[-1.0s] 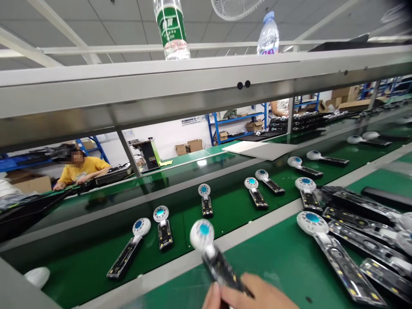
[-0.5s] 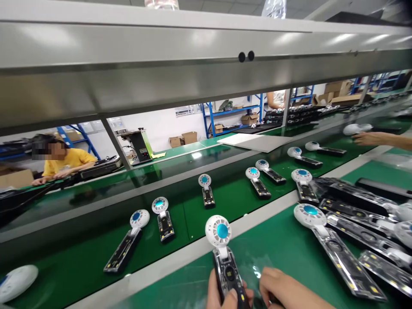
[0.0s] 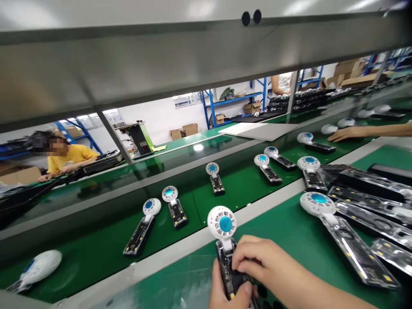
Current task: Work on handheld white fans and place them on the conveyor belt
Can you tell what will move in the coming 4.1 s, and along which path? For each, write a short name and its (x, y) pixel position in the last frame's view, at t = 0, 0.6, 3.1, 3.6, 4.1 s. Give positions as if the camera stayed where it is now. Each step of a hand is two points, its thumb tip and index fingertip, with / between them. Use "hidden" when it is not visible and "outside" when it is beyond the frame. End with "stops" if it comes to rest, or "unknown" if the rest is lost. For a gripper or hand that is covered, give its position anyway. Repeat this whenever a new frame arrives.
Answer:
white handheld fan with black handle: hidden (227, 252) (172, 279) stops
white handheld fan with black handle: (215, 178) (215, 178) hidden (231, 260) (230, 259)

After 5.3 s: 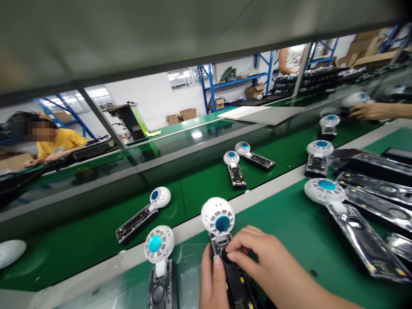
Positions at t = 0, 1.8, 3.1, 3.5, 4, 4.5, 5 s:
white handheld fan with black handle: (224, 247) (247, 160) stops
white handheld fan with black handle: (143, 215) (143, 215) (202, 262) (200, 262) (203, 257) (205, 257) (205, 259)
white handheld fan with black handle: (235, 169) (262, 148) (291, 228) stops
left hand: (216, 250)/(214, 243) (217, 167)/(213, 165) (190, 253)/(195, 248) (188, 259)/(192, 252) (193, 265)/(196, 254) stops
right hand: (232, 251)/(228, 260) (270, 152)/(272, 149) (244, 279)/(234, 283) (248, 295)/(244, 296) (215, 264)/(211, 276) (213, 263)/(211, 277) (217, 263)/(212, 262)

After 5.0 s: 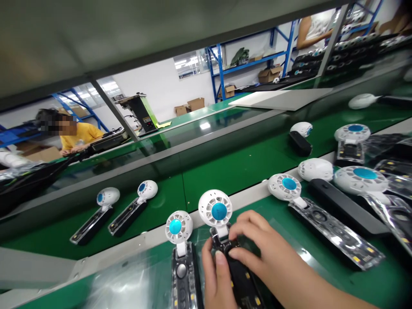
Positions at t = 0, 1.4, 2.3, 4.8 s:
white handheld fan with black handle: (225, 242) (365, 115) stops
white handheld fan with black handle: (321, 218) (321, 208) (297, 239) (308, 131)
white handheld fan with black handle: (134, 207) (134, 207) (134, 207) (256, 231)
left hand: (214, 248)/(212, 239) (323, 209)/(293, 196) (315, 279)/(258, 228) (238, 223)/(262, 239)
right hand: (237, 246)/(232, 245) outside (297, 250)/(297, 264) (308, 299)/(297, 298)

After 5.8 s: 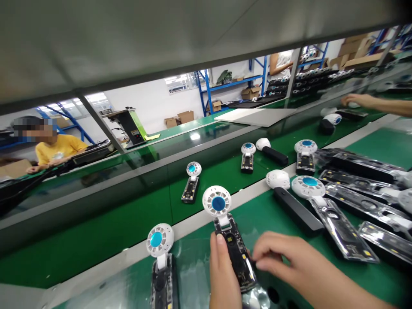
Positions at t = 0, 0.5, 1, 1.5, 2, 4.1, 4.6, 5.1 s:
white handheld fan with black handle: (229, 236) (227, 234) (228, 233) (227, 233) (236, 238) (221, 157) stops
white handheld fan with black handle: (191, 182) (191, 182) (191, 182) (191, 182) (191, 182) hidden (236, 172) (222, 249)
left hand: (219, 233)/(232, 239) (223, 231)/(230, 231) (223, 231)/(229, 230) (223, 233)/(224, 228) (233, 236)/(229, 228) unknown
right hand: (256, 263)/(256, 273) (236, 234)/(229, 244) (236, 233)/(229, 243) (237, 236)/(229, 228) (245, 234)/(238, 222) unknown

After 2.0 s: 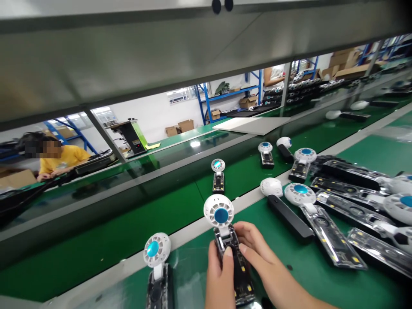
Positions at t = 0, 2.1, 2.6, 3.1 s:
white handheld fan with black handle: (228, 245) (214, 167) stops
white handheld fan with black handle: (218, 175) hidden (228, 182) (217, 257)

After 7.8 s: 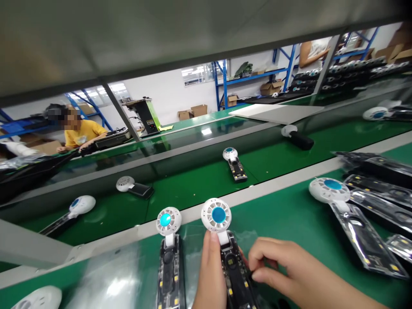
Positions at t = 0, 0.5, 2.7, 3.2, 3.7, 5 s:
white handheld fan with black handle: (227, 249) (226, 244) (253, 155) stops
white handheld fan with black handle: (134, 186) (134, 186) (184, 167) (206, 234) (213, 234) hidden
left hand: (214, 227)/(230, 237) (217, 227)/(222, 224) (193, 162)/(191, 162) (221, 229)/(209, 227) (211, 234)/(225, 235) unknown
right hand: (258, 273)/(255, 282) (237, 256)/(229, 268) (239, 219)/(229, 211) (236, 294)/(237, 292) (253, 240)/(255, 245) (240, 250)/(237, 262)

